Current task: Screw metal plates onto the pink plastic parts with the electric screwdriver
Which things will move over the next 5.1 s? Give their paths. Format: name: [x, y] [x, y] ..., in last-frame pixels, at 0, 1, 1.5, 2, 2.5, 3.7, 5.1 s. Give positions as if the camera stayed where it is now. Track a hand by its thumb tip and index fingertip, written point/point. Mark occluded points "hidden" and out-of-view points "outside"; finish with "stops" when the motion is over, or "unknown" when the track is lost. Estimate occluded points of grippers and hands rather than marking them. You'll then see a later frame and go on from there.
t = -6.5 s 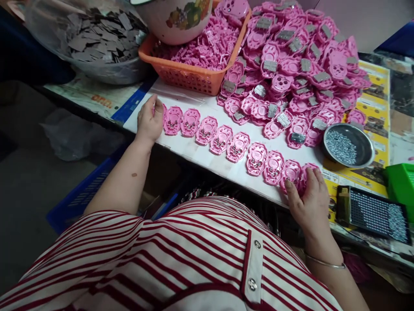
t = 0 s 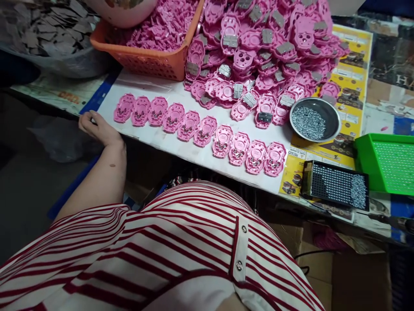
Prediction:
pink plastic skull-shaped part: hidden [252, 176] [199, 152] [192, 155] [195, 156] [201, 160] [204, 165]
left hand: [94, 115]/[91, 114] [135, 117]/[109, 99] [195, 166]/[209, 150] [181, 156]/[208, 149] [185, 147]/[207, 153] [194, 154]/[209, 161] [195, 160]/[207, 169]

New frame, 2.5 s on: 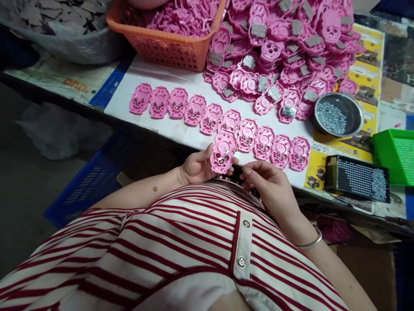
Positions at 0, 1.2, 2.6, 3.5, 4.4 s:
pink plastic skull-shaped part: [223, 153] [228, 157] [231, 163] [228, 169] [228, 165]
left hand: [215, 144]/[233, 150] [223, 150]/[234, 158] [226, 157]/[234, 166] [223, 169]/[238, 170] [222, 167]/[237, 165]
right hand: [242, 167]/[243, 169] [236, 158]/[235, 155] [238, 167]/[237, 167] [241, 169]/[244, 173] [241, 164]/[244, 172]

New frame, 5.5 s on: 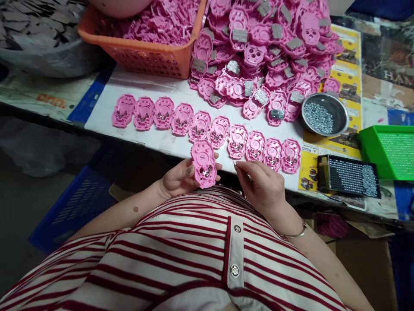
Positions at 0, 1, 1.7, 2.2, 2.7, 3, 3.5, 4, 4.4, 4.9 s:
pink plastic skull-shaped part: [204, 164] [176, 140] [180, 139] [184, 145] [197, 154] [198, 156] [202, 157] [205, 161] stops
left hand: [194, 167]/[214, 156] [169, 142]/[189, 122] [171, 140]/[191, 123] [176, 152]/[198, 141] [190, 157]/[208, 151] [190, 155]/[208, 153] [195, 153]/[210, 154] [199, 156]/[211, 158] stops
right hand: [238, 170]/[235, 165] [231, 153]/[226, 143] [238, 142]/[233, 137] [211, 135]/[215, 145] [218, 137]/[222, 144] [210, 141]/[218, 148] [205, 153]/[207, 161] stops

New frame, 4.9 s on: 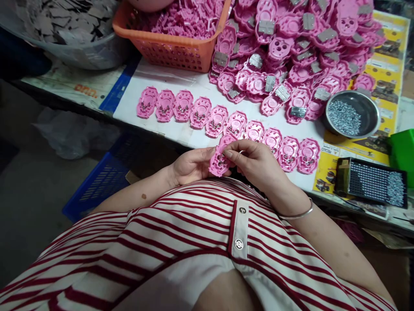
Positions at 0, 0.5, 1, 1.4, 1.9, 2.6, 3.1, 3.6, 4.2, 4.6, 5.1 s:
left hand: [218, 149]/[228, 152] [218, 151]/[227, 153] [218, 153]/[227, 155] [216, 151]/[225, 153] [216, 151]/[227, 155] [217, 150]/[230, 155] [221, 155]/[231, 160] [220, 155]/[232, 158] stops
right hand: [224, 149]/[221, 155] [223, 151]/[221, 156] [222, 150]/[220, 156] [222, 151]/[219, 148] [221, 153]/[219, 154] [226, 152]/[222, 154] [227, 154]/[226, 160] [224, 155]/[227, 161] [224, 155]/[224, 160] [222, 154]/[226, 154] [224, 156]/[221, 156]

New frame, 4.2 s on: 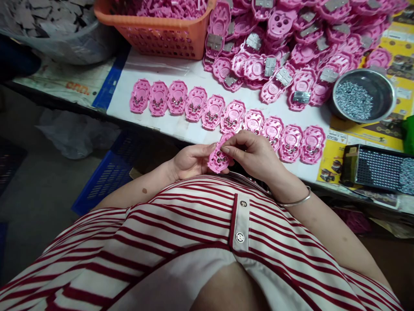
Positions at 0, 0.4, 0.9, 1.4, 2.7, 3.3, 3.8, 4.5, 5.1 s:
pink plastic skull-shaped part: [221, 154] [221, 153] [221, 152] [221, 149] [220, 145] [224, 147] [225, 143] [225, 143] [226, 147]
left hand: [217, 146]/[228, 150] [218, 145]/[229, 149] [217, 144]/[228, 148] [214, 143]/[224, 144] [211, 140]/[223, 139] [214, 143]/[231, 146] [217, 139]/[230, 138] [218, 139]/[228, 138] [220, 144]/[229, 141]
right hand: [222, 148]/[223, 152] [220, 146]/[224, 146] [221, 148]/[219, 149] [224, 152]/[216, 146] [228, 156]/[223, 138] [243, 129]/[238, 126] [238, 146]/[237, 126] [227, 164]/[223, 143] [228, 164]/[221, 146]

